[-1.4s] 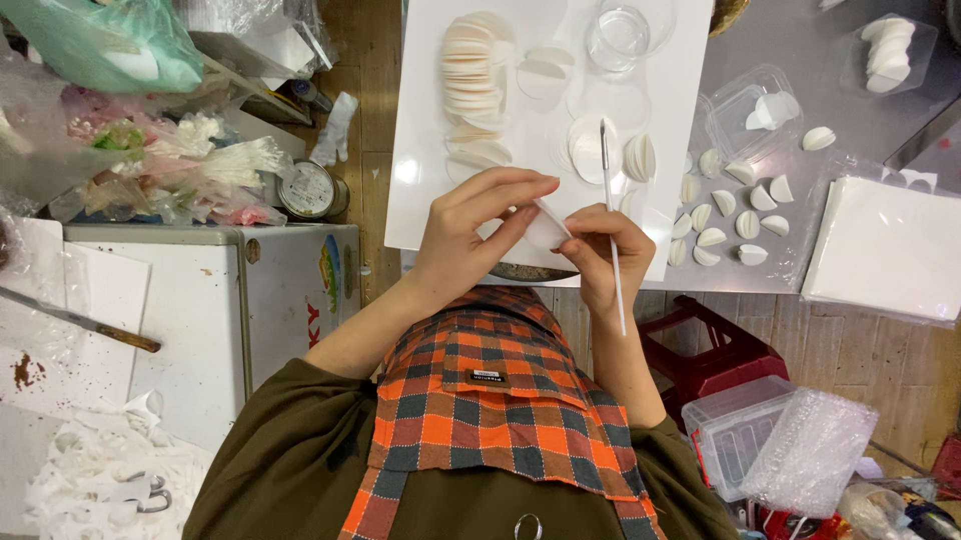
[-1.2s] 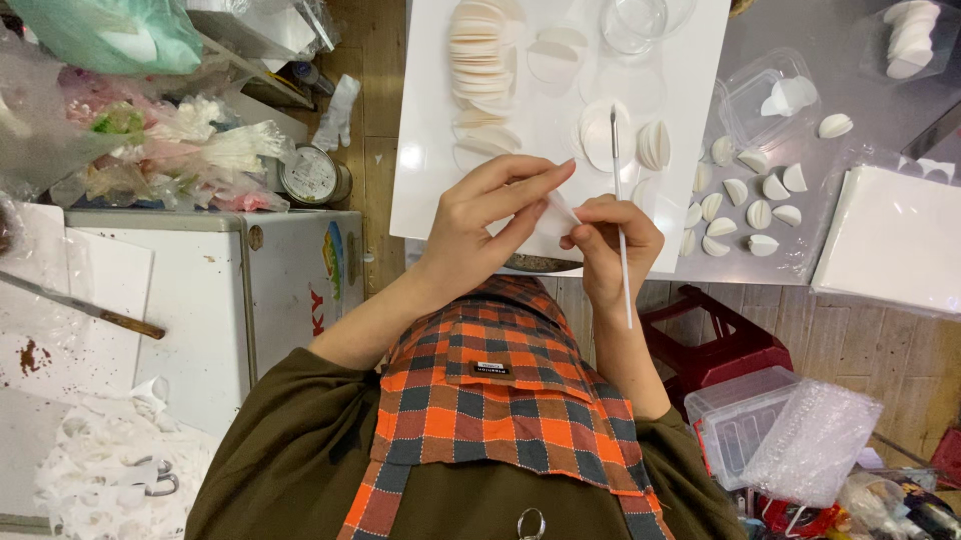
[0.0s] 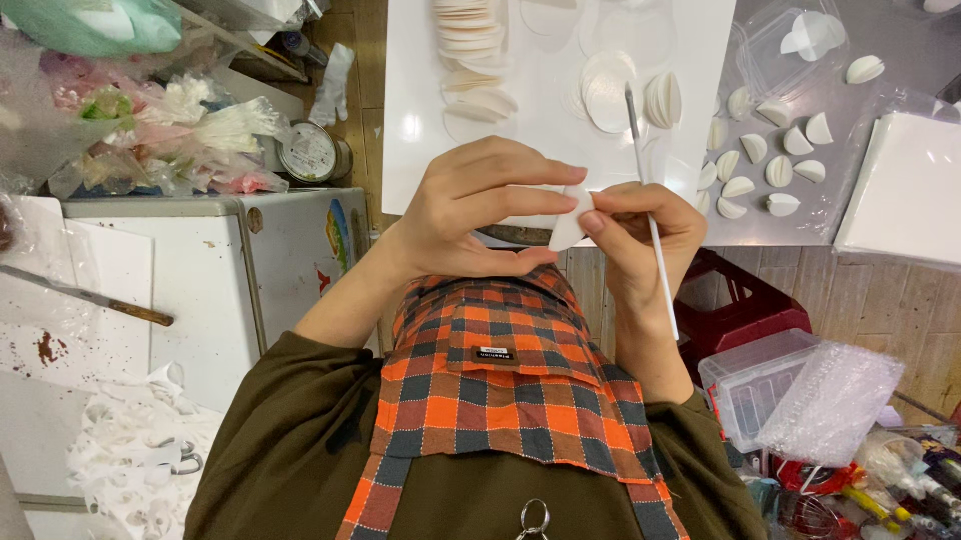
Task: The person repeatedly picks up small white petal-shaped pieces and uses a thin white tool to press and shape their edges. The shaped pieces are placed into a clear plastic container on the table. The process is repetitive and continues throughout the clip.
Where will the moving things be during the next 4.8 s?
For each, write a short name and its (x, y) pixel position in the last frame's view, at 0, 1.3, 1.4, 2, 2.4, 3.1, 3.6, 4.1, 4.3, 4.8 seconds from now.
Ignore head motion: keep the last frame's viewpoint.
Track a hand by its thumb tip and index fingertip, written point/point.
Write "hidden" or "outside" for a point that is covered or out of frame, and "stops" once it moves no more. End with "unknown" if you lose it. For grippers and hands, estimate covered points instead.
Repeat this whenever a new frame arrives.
thin white brush: (650, 210) hidden hidden (723, 309) (742, 331) (711, 198) (763, 200) (632, 289) (634, 288) (657, 273)
layered white petal bundle: (571, 219) (507, 162) (510, 158) (564, 224) (560, 215) (516, 199) (549, 208) (581, 253) stops
folded white petal piece: (658, 164) (658, 164) (658, 164) (658, 164) (658, 164) (658, 164) (710, 192) (597, 244) (597, 243) hidden
left hand: (555, 250)/(564, 203) (467, 163)/(499, 150) (470, 158)/(503, 149) (520, 213)/(553, 205) (517, 205)/(552, 197) (482, 200)/(508, 188) (519, 209)/(544, 196) (554, 267)/(575, 231) (550, 273)/(570, 233) (566, 246)/(569, 233)

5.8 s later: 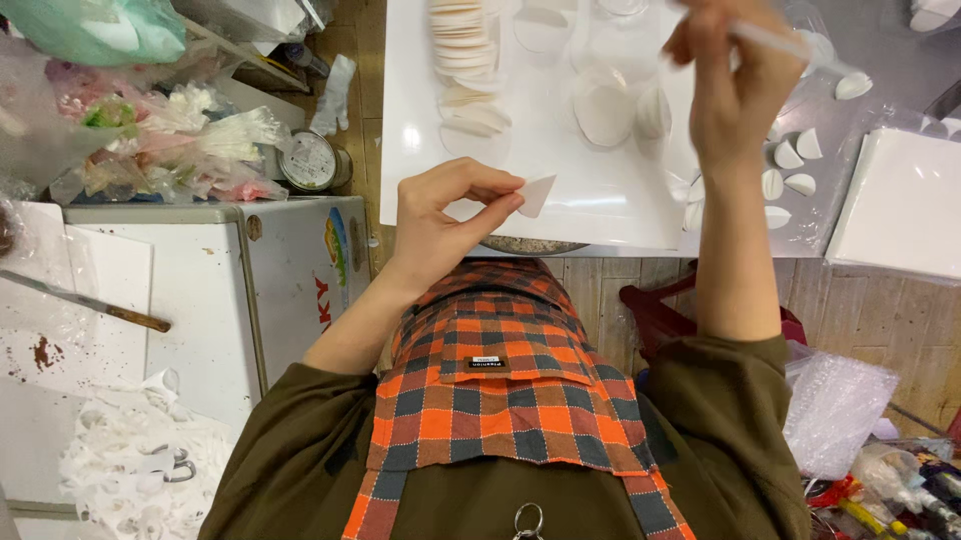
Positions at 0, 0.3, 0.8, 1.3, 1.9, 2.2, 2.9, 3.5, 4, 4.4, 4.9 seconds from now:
thin white brush: (773, 40) (744, 118) (697, 244) (680, 269) (664, 297) (657, 230) (664, 237) (649, 236) (645, 235) (633, 234) (638, 227)
layered white petal bundle: (533, 197) (508, 195) (522, 199) (534, 217) (532, 210) (560, 245) (610, 241) (591, 239) (587, 236) (558, 236) (556, 210)
folded white petal piece: hidden hidden hidden hidden hidden hidden (472, 129) (472, 129) (472, 129) (518, 178) (553, 205)
left hand: (514, 199)/(517, 184) (490, 194)/(488, 178) (505, 190)/(508, 170) (514, 207)/(521, 185) (511, 198)/(520, 177) (540, 230)/(559, 213) (458, 133)/(458, 124) (458, 129)/(453, 135) (463, 136)/(451, 144) (503, 175)/(490, 166) (537, 211)/(521, 222)

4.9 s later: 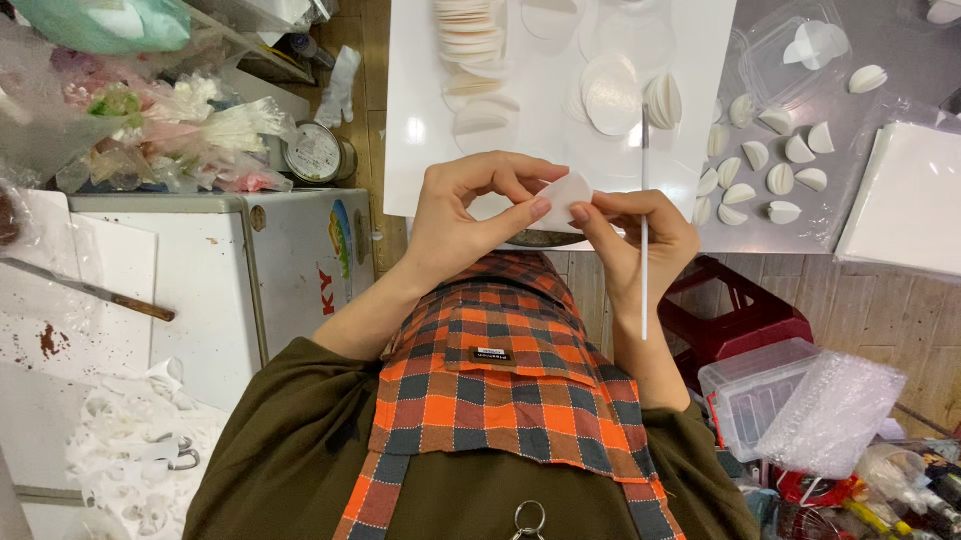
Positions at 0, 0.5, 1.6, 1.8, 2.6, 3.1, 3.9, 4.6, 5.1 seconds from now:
thin white brush: (644, 222) (642, 218) (640, 220) (625, 217) (612, 214) (639, 221) (639, 229) (692, 306) (801, 245)
layered white petal bundle: (562, 204) (562, 201) (555, 222) (547, 227) (559, 235) (569, 219) (564, 232) (635, 286) (790, 206)
left hand: (542, 205)/(526, 216) (547, 206)/(537, 212) (556, 231)/(565, 199) (559, 217)/(558, 202) (555, 248)/(560, 206) (565, 256)/(576, 185) (560, 286)/(579, 204) (622, 320)/(671, 271) (666, 309)/(705, 249)
right hand: (579, 203)/(596, 202) (579, 197)/(596, 196) (553, 233)/(579, 220) (548, 238)/(577, 213) (569, 230)/(582, 218) (576, 224)/(597, 217) (579, 262)/(613, 243) (635, 305)/(666, 302) (786, 191)/(807, 211)

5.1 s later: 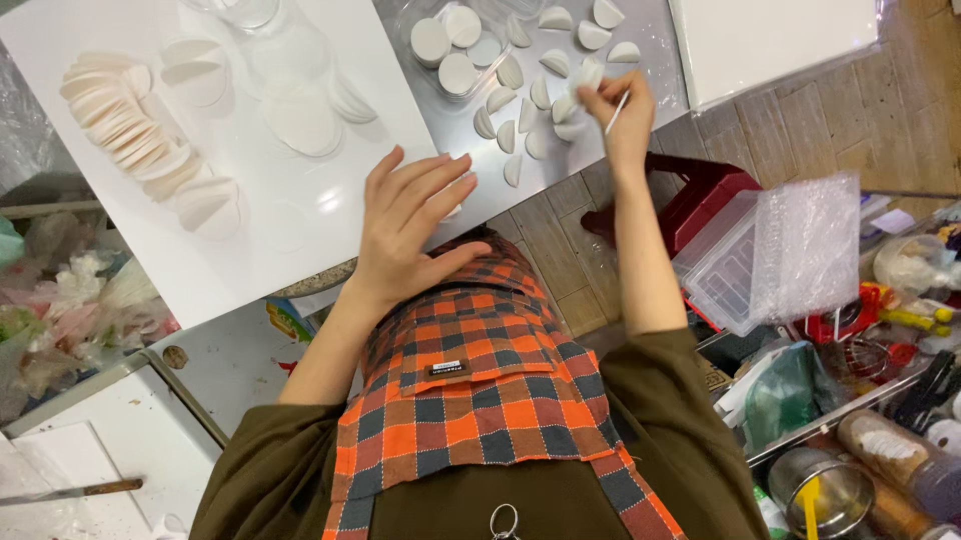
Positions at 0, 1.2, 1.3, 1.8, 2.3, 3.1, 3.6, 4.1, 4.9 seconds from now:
thin white brush: (617, 111) (381, 209) (361, 202) (411, 161) (410, 158) (394, 155) (394, 162) (398, 157) (377, 183)
layered white petal bundle: (586, 79) outside stops
layered white petal bundle: hidden (228, 178) (232, 186) (362, 165) (354, 171) (308, 172) (334, 166) (344, 163) (298, 213)
folded white petal piece: hidden hidden hidden (186, 58) (203, 40) (274, 171) hidden hidden hidden
folded white petal piece: hidden hidden hidden hidden hidden hidden (206, 166) (206, 166) (278, 219)
left hand: (489, 252)/(470, 180) (227, 200)/(216, 203) (230, 206)/(219, 208) (230, 141)/(196, 117) (193, 61)/(188, 44) (258, 170)/(238, 153) (192, 190)/(156, 183) (231, 198)/(194, 177) (244, 209)/(223, 207)
right hand: (570, 68)/(602, 75) (357, 199)/(352, 170) (325, 195)/(316, 170) (365, 162)/(369, 155) (360, 164)/(369, 156) (345, 164)/(339, 154) (344, 165)/(343, 153) (352, 161)/(351, 148) (337, 194)/(330, 184)

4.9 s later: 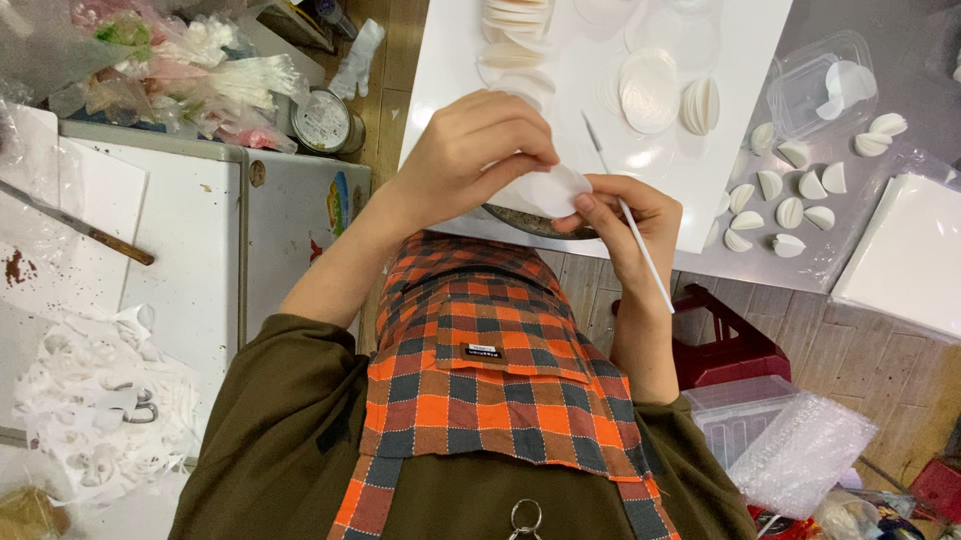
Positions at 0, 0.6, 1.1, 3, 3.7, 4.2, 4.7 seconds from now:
thin white brush: (628, 212) (637, 206) (609, 200) hidden (737, 275) hidden hidden
layered white petal bundle: (559, 191) (561, 191) (581, 225) (516, 171) (554, 212) (543, 174) (548, 171)
left hand: (542, 162)/(537, 151) (579, 178)/(599, 132) (551, 193)/(571, 179) (483, 177)/(497, 169) (518, 208)/(535, 201) (524, 205)/(529, 132) (530, 190)/(551, 142)
right hand: (585, 195)/(581, 180) (592, 194)/(594, 186) (636, 216)/(611, 217) outside (656, 255)/(641, 224) unknown

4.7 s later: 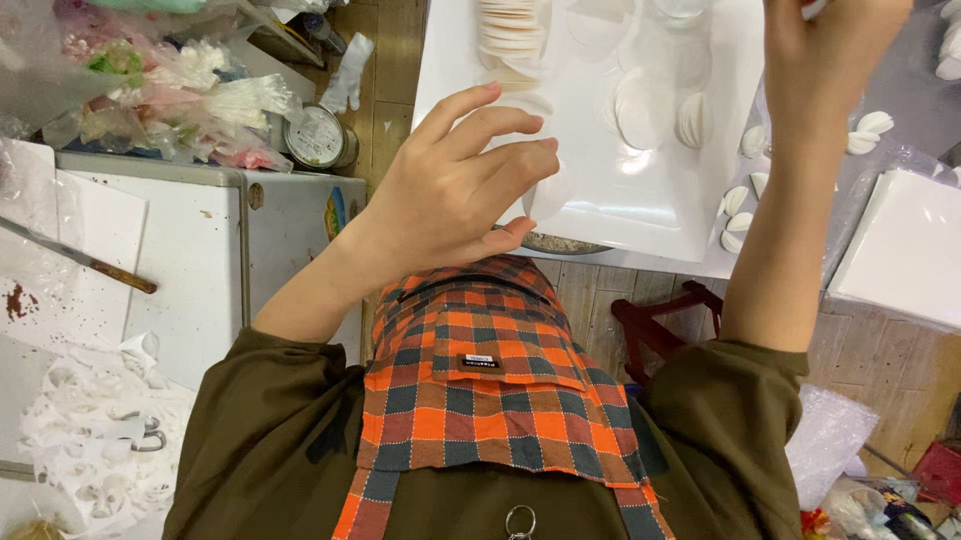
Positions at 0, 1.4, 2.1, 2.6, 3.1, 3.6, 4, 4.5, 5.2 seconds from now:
thin white brush: hidden (694, 231) (667, 163) (650, 198) (650, 202) (636, 215) (667, 145) stops
layered white petal bundle: (544, 192) hidden (543, 186) (595, 193) (595, 190) (584, 203) (620, 108) (623, 91) (630, 89)
folded white petal piece: hidden hidden hidden hidden (525, 117) (589, 79) (616, 101) (620, 87) hidden
left hand: (527, 210)/(546, 165) (529, 185)/(545, 179) (530, 217)/(529, 161) (529, 174)/(520, 125) (524, 137)/(509, 136) (591, 71)/(569, 66) (604, 92)/(586, 92) (600, 91)/(590, 95) (611, 106)/(600, 95)

